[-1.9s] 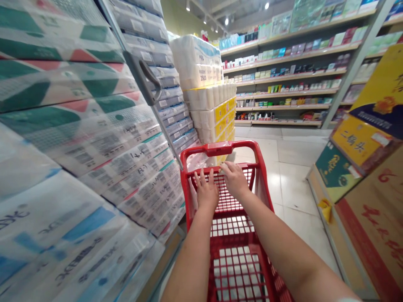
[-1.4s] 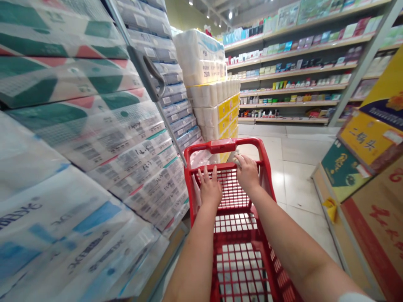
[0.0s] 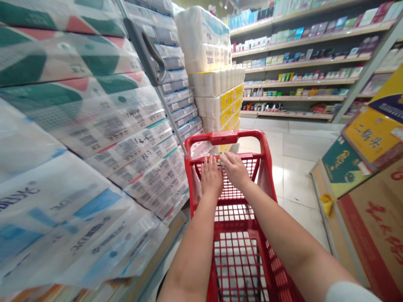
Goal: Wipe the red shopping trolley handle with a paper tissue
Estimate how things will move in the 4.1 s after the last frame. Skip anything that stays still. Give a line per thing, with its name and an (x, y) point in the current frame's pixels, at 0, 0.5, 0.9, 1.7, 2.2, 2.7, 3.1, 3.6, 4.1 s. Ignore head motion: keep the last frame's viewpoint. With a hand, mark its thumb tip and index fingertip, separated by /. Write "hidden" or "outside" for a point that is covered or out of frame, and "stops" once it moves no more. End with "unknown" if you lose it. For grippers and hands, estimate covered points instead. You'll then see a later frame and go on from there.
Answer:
crumpled paper tissue: (220, 160) (224, 158) (212, 160) (212, 157) (219, 162) (219, 161) (216, 167) (214, 169) (217, 171)
left hand: (220, 169)/(215, 157) (215, 170)/(212, 158) (209, 172)/(205, 159) (207, 174)/(199, 161) (207, 175)/(202, 160) (207, 175)/(201, 160) (207, 175)/(202, 160) (206, 175)/(204, 160) (209, 175)/(207, 159)
right hand: (229, 162)/(223, 154) (226, 164)/(220, 156) (221, 168)/(213, 161) (213, 165)/(209, 157) (222, 168)/(216, 166) (220, 170)/(214, 167) (218, 175)/(214, 175) (216, 177)/(214, 177) (216, 178)/(216, 179)

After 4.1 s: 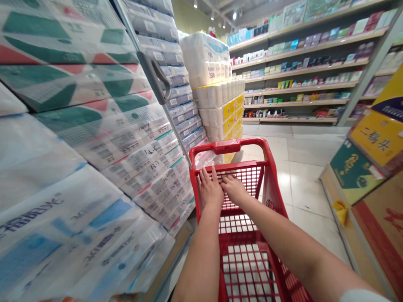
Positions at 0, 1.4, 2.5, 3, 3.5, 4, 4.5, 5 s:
crumpled paper tissue: (222, 179) (221, 170) (240, 160) (236, 163) (252, 159) (249, 156) (247, 159) (248, 164)
right hand: (222, 186)/(222, 187) (229, 174)/(221, 167) (239, 167)/(235, 157) (240, 167)/(234, 162) (250, 165)/(245, 157) (253, 162)/(249, 152) (253, 163)/(248, 152) (250, 169)/(250, 156)

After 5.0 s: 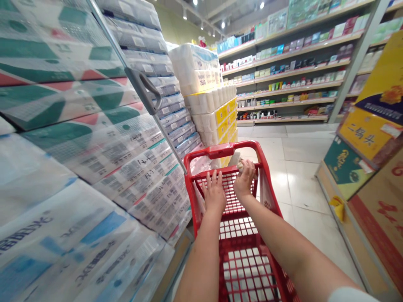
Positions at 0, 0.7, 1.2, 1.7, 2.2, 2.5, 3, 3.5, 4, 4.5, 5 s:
crumpled paper tissue: (241, 166) (244, 166) (240, 163) (241, 162) (227, 169) (225, 169) (233, 165) (225, 169) (230, 164) (221, 170) (225, 168)
right hand: (244, 171)/(242, 159) (243, 171)/(247, 161) (241, 169)/(237, 161) (240, 165)/(238, 160) (235, 170)/(230, 163) (233, 172)/(227, 164) (235, 171)/(228, 163) (231, 173)/(224, 165) (232, 172)/(226, 163) (229, 174)/(221, 166) (228, 175)/(221, 167)

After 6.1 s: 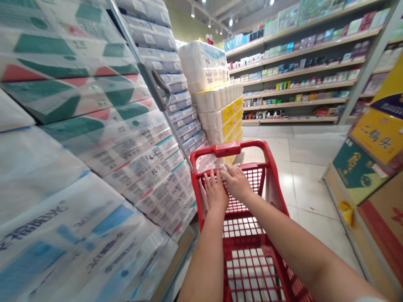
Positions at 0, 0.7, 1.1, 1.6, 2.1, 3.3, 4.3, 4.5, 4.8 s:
crumpled paper tissue: (222, 169) (225, 168) (226, 167) (219, 167) (217, 169) (218, 174) (220, 184) stops
left hand: (221, 187)/(219, 171) (220, 185)/(214, 172) (218, 185)/(209, 172) stops
right hand: (230, 175)/(223, 169) (229, 176)/(223, 169) (228, 175)/(221, 167) (222, 177)/(215, 171) (220, 176)/(215, 169) (223, 181)/(215, 180) (224, 185)/(216, 179) (226, 187)/(216, 182) (225, 189)/(219, 187)

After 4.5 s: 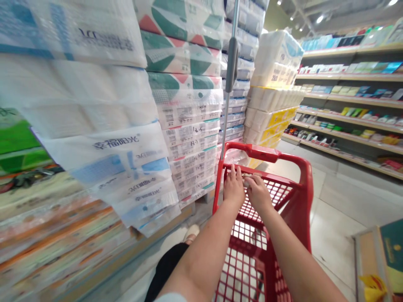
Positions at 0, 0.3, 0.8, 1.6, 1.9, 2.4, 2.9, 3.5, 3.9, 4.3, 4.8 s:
crumpled paper tissue: (247, 180) (246, 183) (248, 181) (251, 182) (253, 181) (254, 184) (257, 189) (260, 186) (268, 180) (270, 181) (276, 181)
left hand: (239, 184)/(238, 167) (238, 184)/(238, 167) (241, 184)/(242, 169) (243, 187)/(247, 171) stops
right hand: (250, 185)/(243, 177) (249, 187)/(243, 183) (252, 187)/(247, 182) (256, 188)/(253, 184) (257, 186)/(253, 183) (260, 187)/(257, 185) (264, 187)/(262, 187) (266, 186)/(265, 186) (271, 183)/(271, 181) (272, 183)/(272, 183) (279, 182)/(279, 182)

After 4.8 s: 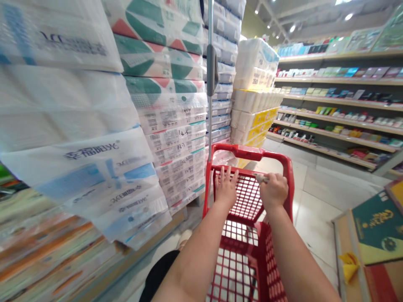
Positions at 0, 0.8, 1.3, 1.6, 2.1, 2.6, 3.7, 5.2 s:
crumpled paper tissue: (261, 178) (258, 178) (242, 180) (237, 179) (232, 185) (231, 188) (238, 186) (227, 176)
left hand: (231, 189)/(238, 171) (231, 189)/(238, 171) (230, 187)/(232, 170) (228, 188)/(227, 174) (226, 194)/(225, 180) (225, 197)/(223, 184) (231, 190)/(225, 177) (223, 182)/(223, 168)
right hand: (264, 179)/(264, 179) (260, 180)/(260, 180) (248, 182)/(244, 180) (244, 184)/(239, 179) (239, 190)/(234, 187) (237, 193)/(232, 190) (245, 189)/(238, 183) (234, 178)/(227, 170)

